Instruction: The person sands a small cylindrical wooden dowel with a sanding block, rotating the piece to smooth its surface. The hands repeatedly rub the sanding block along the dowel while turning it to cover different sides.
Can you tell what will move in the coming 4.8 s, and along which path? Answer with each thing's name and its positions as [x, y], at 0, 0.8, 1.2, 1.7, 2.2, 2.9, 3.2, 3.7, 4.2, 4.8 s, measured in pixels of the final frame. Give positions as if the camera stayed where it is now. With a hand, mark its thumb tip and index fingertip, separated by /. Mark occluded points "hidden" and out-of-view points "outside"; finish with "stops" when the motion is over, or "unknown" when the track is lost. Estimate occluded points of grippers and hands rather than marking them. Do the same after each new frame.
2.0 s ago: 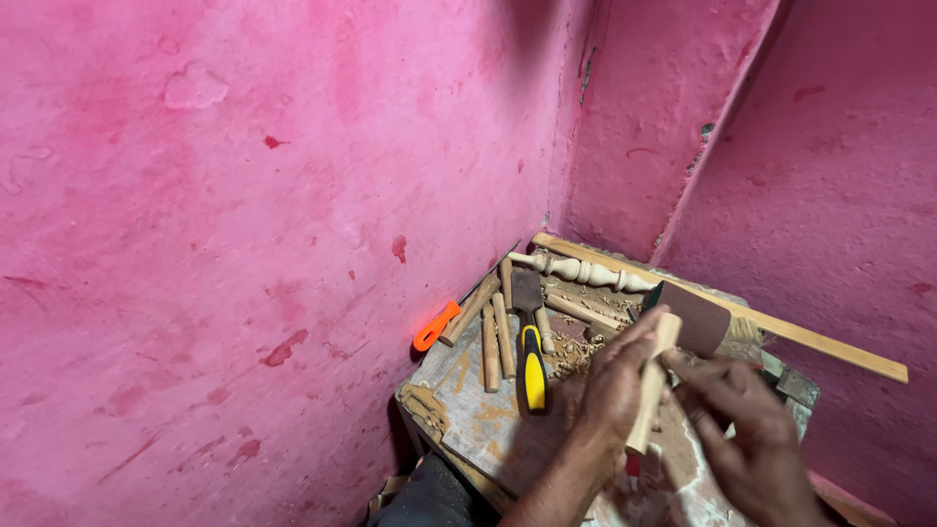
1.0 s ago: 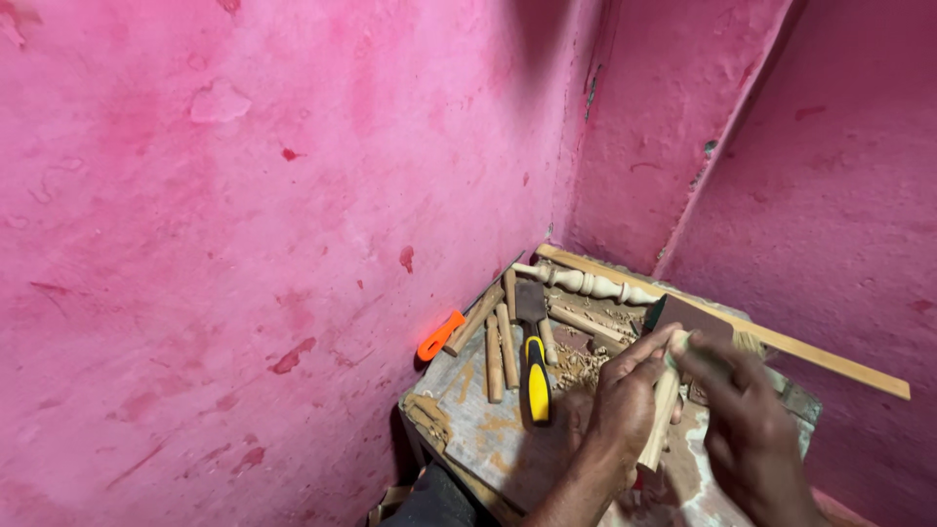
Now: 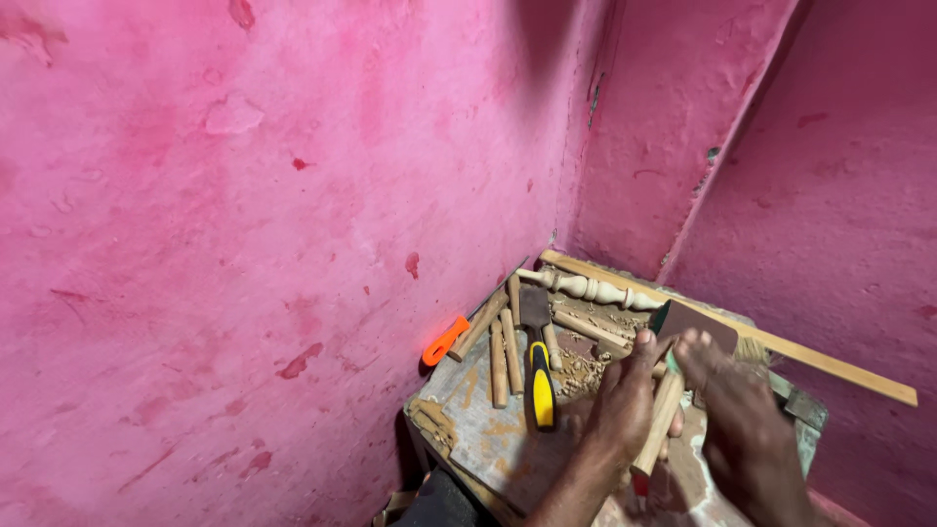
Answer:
short pale wooden dowel: [662, 410] [657, 400] [659, 398] [666, 407] [661, 391] [732, 387] [827, 369] [714, 372] [761, 368] [777, 370]
small green-backed sandpaper piece: [674, 360] [663, 380] [715, 382] [702, 397] [669, 391] [628, 385] hidden hidden hidden hidden
worn green-backed sandpaper square: hidden hidden hidden hidden hidden [715, 403] [715, 403] [700, 395] [683, 386] [680, 397]
left hand: [643, 330]/[690, 339] [639, 330]/[681, 359] [666, 346]/[680, 364] [683, 365]/[677, 377] [669, 363]/[657, 366] [624, 370]/[607, 347] [632, 392]/[601, 358] [644, 382]/[621, 360] [669, 371]/[661, 379] [658, 395]/[678, 380]
right hand: [729, 406]/[681, 356] [705, 419]/[671, 365] [730, 395]/[725, 373] [723, 397]/[715, 370] [667, 429]/[660, 420] [756, 384]/[718, 398] [828, 382]/[806, 382] [714, 416]/[728, 396] [711, 385]/[728, 382] [722, 387]/[751, 383]

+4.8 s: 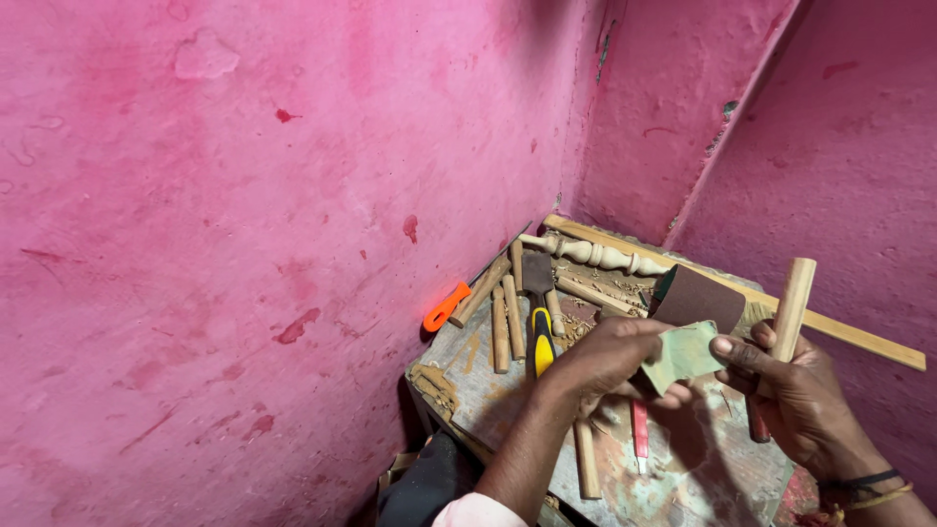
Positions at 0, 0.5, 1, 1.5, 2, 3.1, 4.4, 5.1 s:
short pale wooden dowel: [786, 326] [767, 332] [695, 333] [701, 332] [656, 349] [666, 354] [667, 367] [715, 370]
worn green-backed sandpaper square: [684, 354] [686, 338] [643, 334] [653, 301] [634, 307] [638, 319] [650, 324] [695, 323]
left hand: [660, 353]/[682, 337] [658, 373]/[668, 344] [640, 313]/[652, 303] [658, 316]/[663, 287] [628, 285]/[638, 291] [629, 290]/[647, 297] [646, 296]/[668, 306] [679, 305]/[711, 324]
right hand: [727, 344]/[758, 340] [740, 345]/[743, 347] [717, 348]/[698, 367] [713, 351]/[704, 356] [652, 374]/[666, 332] [676, 365]/[661, 390] [680, 364]/[670, 364] [739, 354]/[731, 395]

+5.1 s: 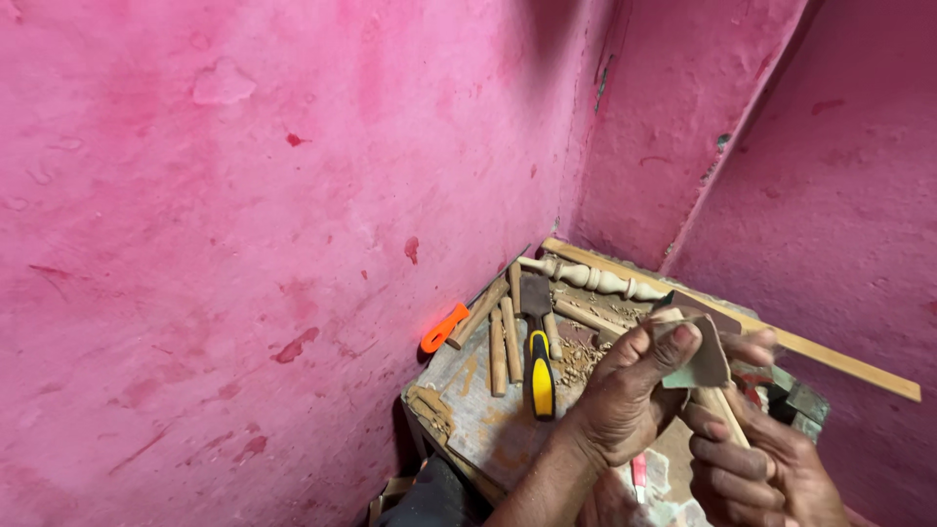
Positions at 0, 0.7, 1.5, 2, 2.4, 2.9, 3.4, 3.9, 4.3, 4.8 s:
short pale wooden dowel: [713, 400] [708, 361] [696, 383] [694, 389] [682, 382] [677, 374] [669, 381] [663, 385] [700, 362] [682, 360]
worn green-backed sandpaper square: [694, 353] [697, 337] [677, 336] [665, 337] [646, 335] [643, 331] [642, 334] [639, 341] [677, 338] [665, 331]
left hand: [678, 335]/[709, 354] [669, 337]/[679, 318] [650, 321]/[663, 306] [634, 321]/[655, 311] [624, 312]/[645, 305] [630, 308]/[645, 309] [624, 309]/[641, 315] [622, 316]/[641, 323] [678, 349]/[674, 332] [641, 317]/[658, 305]
right hand: [737, 383]/[729, 425] [724, 377]/[718, 392] [719, 377]/[683, 392] [711, 378]/[668, 386] [697, 386]/[663, 399] [696, 387]/[672, 396] [673, 392]/[676, 361] [670, 397]/[677, 365] [699, 389]/[713, 365] [700, 387]/[681, 371]

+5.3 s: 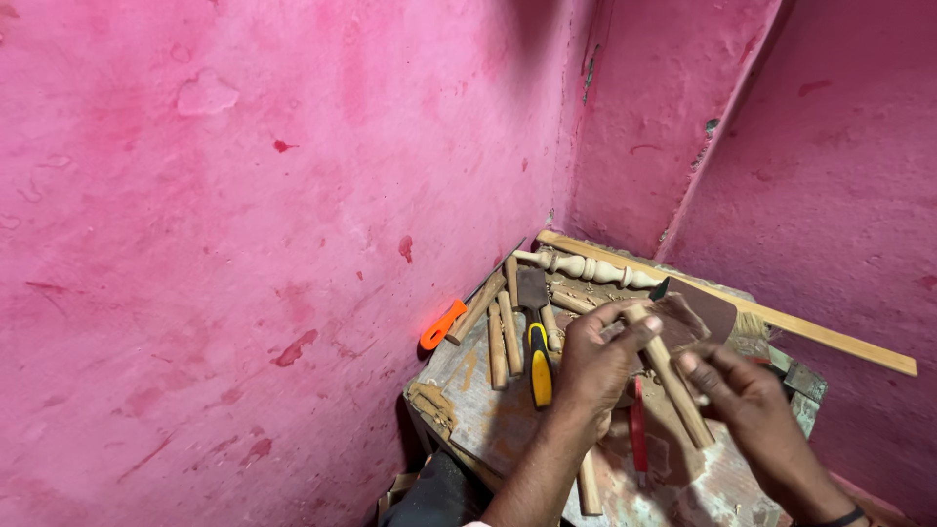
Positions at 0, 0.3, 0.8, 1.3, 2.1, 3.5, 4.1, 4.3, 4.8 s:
short pale wooden dowel: [671, 378] [697, 404] [644, 393] [654, 394] [635, 367] [628, 378] [653, 381] [638, 370] [669, 392]
worn green-backed sandpaper square: [674, 325] [706, 349] [749, 338] [704, 337] [666, 336] [707, 358] [706, 350] [725, 340] [705, 355]
left hand: [656, 327]/[645, 309] [664, 340]/[670, 332] [659, 331]/[670, 337] [667, 340]/[682, 336] [629, 321]/[649, 305] [686, 347]/[647, 303] [665, 336]/[674, 326] [635, 325]/[648, 308] [685, 349]/[691, 315]
right hand: [697, 372]/[680, 372] [733, 355]/[726, 345] [752, 337]/[742, 337] [711, 361]/[703, 343] [687, 365]/[660, 323] [718, 368]/[700, 353] [738, 354]/[721, 339] [752, 374]/[738, 341] [727, 359]/[720, 331]

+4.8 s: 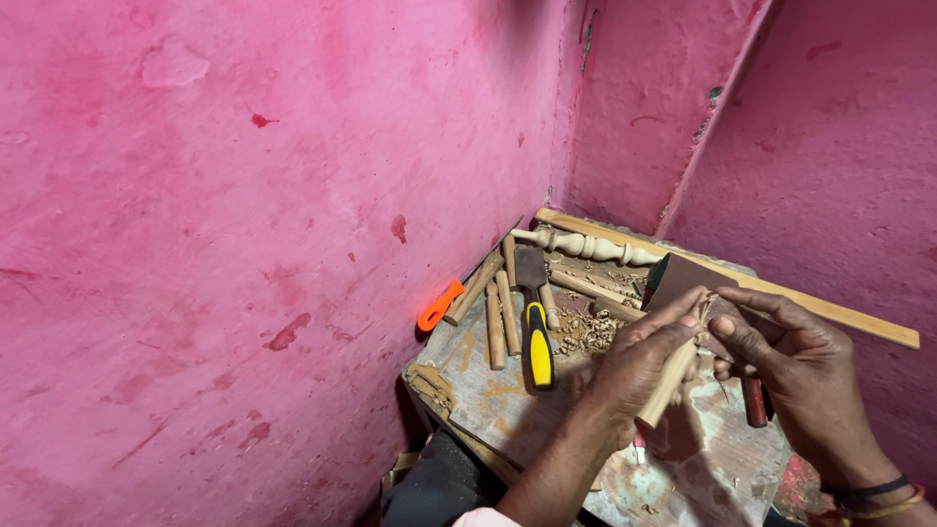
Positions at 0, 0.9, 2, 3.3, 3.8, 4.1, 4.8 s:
short pale wooden dowel: [674, 366] [672, 361] [663, 362] [662, 347] [657, 355] [661, 357] [663, 350]
worn green-backed sandpaper square: [712, 328] [694, 314] [687, 309] [658, 344] [689, 303] [684, 311] [689, 313]
left hand: [691, 322]/[697, 287] [673, 313]/[696, 291] [662, 309]/[683, 294] [654, 299]/[676, 290] [661, 303]/[686, 299] [659, 301]/[687, 287] [663, 300]/[687, 285]
right hand: [735, 332]/[727, 303] [711, 328]/[709, 306] [703, 323]/[697, 297] [685, 347]/[673, 328] [711, 323]/[700, 303] [702, 333]/[695, 306] [703, 325]/[694, 310]

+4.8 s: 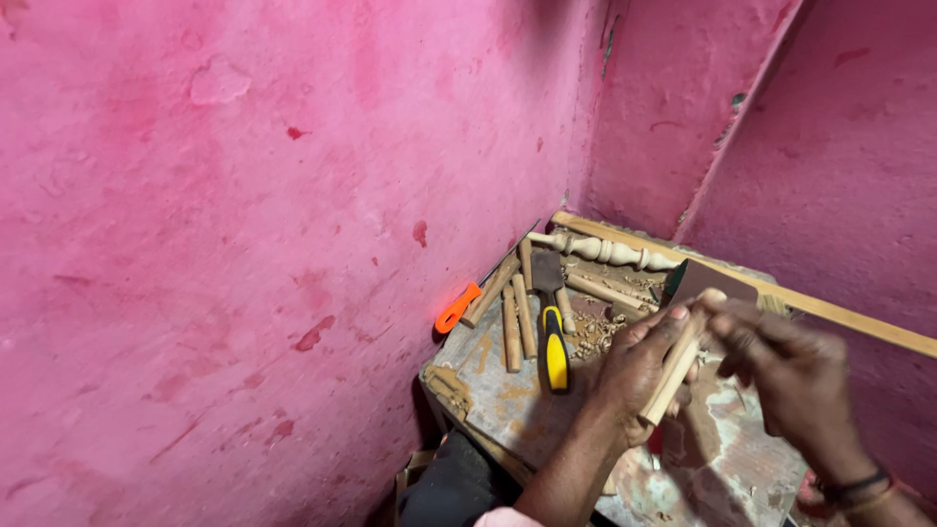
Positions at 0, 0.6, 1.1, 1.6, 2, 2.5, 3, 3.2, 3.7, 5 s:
short pale wooden dowel: [678, 362] [676, 375] [676, 354] [664, 355] [694, 351] [743, 325] [716, 328] [689, 332] [705, 327] [699, 366]
worn green-backed sandpaper square: [704, 325] [711, 331] [769, 330] [725, 357] [665, 323] [689, 333] [661, 318] [647, 318] [670, 307] [657, 319]
left hand: [678, 312]/[703, 297] [694, 318]/[717, 328] [684, 310]/[703, 323] [673, 310]/[681, 322] [708, 329]/[681, 319] [693, 346]/[672, 331] [637, 303]/[637, 303] [632, 295]/[633, 299] [667, 307]/[672, 271] [649, 301]/[665, 299]
right hand: [718, 337]/[709, 323] [740, 344]/[733, 315] [798, 323]/[788, 298] [741, 352]/[722, 340] [682, 377]/[679, 381] [758, 337]/[709, 342] [726, 361]/[702, 357] [715, 361]/[692, 370] [730, 353]/[715, 381] [737, 352]/[689, 347]

